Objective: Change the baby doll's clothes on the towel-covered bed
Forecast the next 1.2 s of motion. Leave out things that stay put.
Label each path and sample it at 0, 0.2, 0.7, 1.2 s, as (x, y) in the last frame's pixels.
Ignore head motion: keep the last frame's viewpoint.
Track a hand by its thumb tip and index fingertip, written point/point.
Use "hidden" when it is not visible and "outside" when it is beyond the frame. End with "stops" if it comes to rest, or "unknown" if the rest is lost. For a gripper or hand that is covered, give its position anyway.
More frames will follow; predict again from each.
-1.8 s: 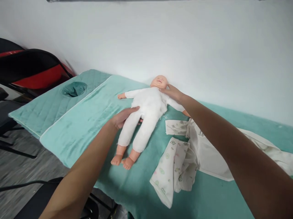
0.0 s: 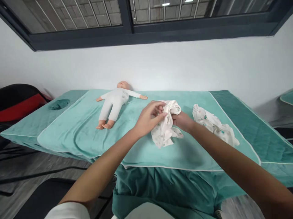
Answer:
white baby garment with pale green print: (167, 123) (159, 115) (121, 128) (49, 186)
left hand: (165, 112)/(164, 103) (161, 119)/(151, 96) (115, 126)/(108, 119) (44, 188)/(32, 183)
right hand: (164, 117)/(161, 109) (159, 108)/(155, 103) (159, 123)/(158, 120) (163, 126)/(160, 125)

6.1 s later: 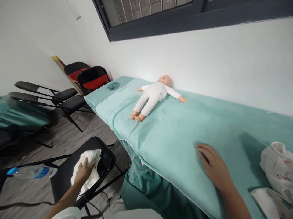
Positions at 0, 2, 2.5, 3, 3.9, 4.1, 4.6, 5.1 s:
white baby shirt with teal print sleeves: (282, 176) (282, 176) (282, 176) (282, 176) (208, 148) (211, 149) (207, 144) (208, 144)
white baby pants with teal print: (276, 173) (276, 173) (276, 173) (276, 173) (213, 165) (216, 164) (219, 159) (221, 163)

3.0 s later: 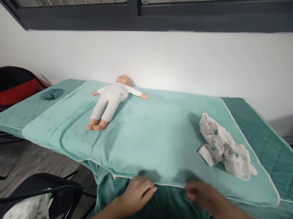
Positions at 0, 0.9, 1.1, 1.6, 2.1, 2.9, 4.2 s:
white baby shirt with teal print sleeves: (234, 157) (170, 134) (172, 135) (168, 132) (168, 132) (167, 129) (167, 128)
white baby pants with teal print: (214, 142) (168, 145) (170, 143) (173, 138) (175, 141) (173, 140) (176, 138)
left hand: (154, 187)/(150, 193) (164, 126)/(161, 119) (161, 123)/(161, 120) (159, 122)/(161, 119) (155, 120)/(162, 119) stops
right hand: (195, 184)/(190, 181) (163, 124)/(163, 127) (170, 116)/(170, 123) (169, 122)/(169, 118) (177, 116)/(178, 117) (173, 122)/(170, 119) (174, 125)/(174, 122)

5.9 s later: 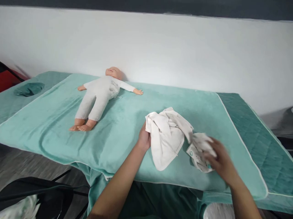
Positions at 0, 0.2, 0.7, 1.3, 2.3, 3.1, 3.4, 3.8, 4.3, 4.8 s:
white baby shirt with teal print sleeves: (166, 135) (167, 135) (166, 135) (166, 135) (162, 118) (156, 131) (156, 128) (159, 126) (160, 118) (159, 117)
white baby pants with teal print: (201, 151) (195, 150) (209, 142) (225, 133) (228, 135) stops
left hand: (151, 119)/(156, 120) (152, 120)/(156, 120) (152, 120)/(156, 120) (149, 119)/(155, 120) (132, 99)/(138, 93) (139, 110)/(139, 104) (150, 119)/(151, 115) (153, 115)/(150, 106) (153, 108)/(151, 98) (155, 105)/(150, 99)
right hand: (206, 152)/(210, 142) (193, 157)/(194, 146) unknown

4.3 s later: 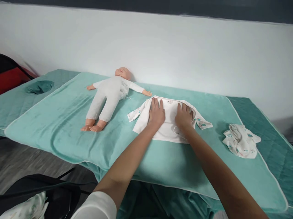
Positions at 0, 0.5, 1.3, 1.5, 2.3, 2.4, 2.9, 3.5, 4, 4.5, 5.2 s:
left hand: (163, 110)/(161, 100) (164, 107)/(159, 101) (161, 134)/(160, 134) (160, 135)/(157, 137) (159, 134)/(156, 139) (159, 134)/(156, 139) (158, 132)/(156, 137) (158, 133)/(156, 137) (158, 133)/(156, 137) (159, 132)/(156, 137) (185, 139)/(181, 136)
right hand: (180, 113)/(179, 105) (176, 109)/(177, 105) (178, 135)/(178, 135) (180, 135)/(182, 139) (198, 122)/(201, 119) (200, 120)/(204, 118) (211, 120)/(208, 113) (209, 115)/(210, 114) (210, 112)/(211, 111) (198, 114)/(198, 107) (189, 115)/(187, 112)

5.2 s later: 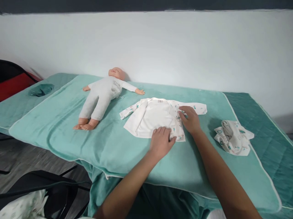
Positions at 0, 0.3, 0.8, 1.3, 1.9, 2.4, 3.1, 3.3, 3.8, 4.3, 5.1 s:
white baby shirt with teal print sleeves: (158, 119) (158, 119) (160, 119) (160, 119) (159, 118) (159, 119) (160, 119) (160, 120) (161, 119) (166, 120) (167, 119)
left hand: (174, 137)/(171, 133) (175, 134)/(175, 135) (188, 141)/(190, 141) (192, 145)/(190, 144) (175, 140)/(173, 141) (169, 138)/(166, 140) (131, 115)/(127, 108) (125, 111)/(122, 106) (130, 120)/(128, 121) (145, 131)/(145, 130) (121, 105)/(116, 103)
right hand: (178, 112)/(177, 109) (168, 115)/(170, 114) (185, 104)/(184, 107) (183, 106)/(181, 102) (169, 116)/(171, 108) (168, 121)/(170, 112) (170, 138)/(171, 126) (168, 142)/(169, 128) (139, 105)/(144, 104) (138, 105)/(143, 104) (143, 100)/(146, 102)

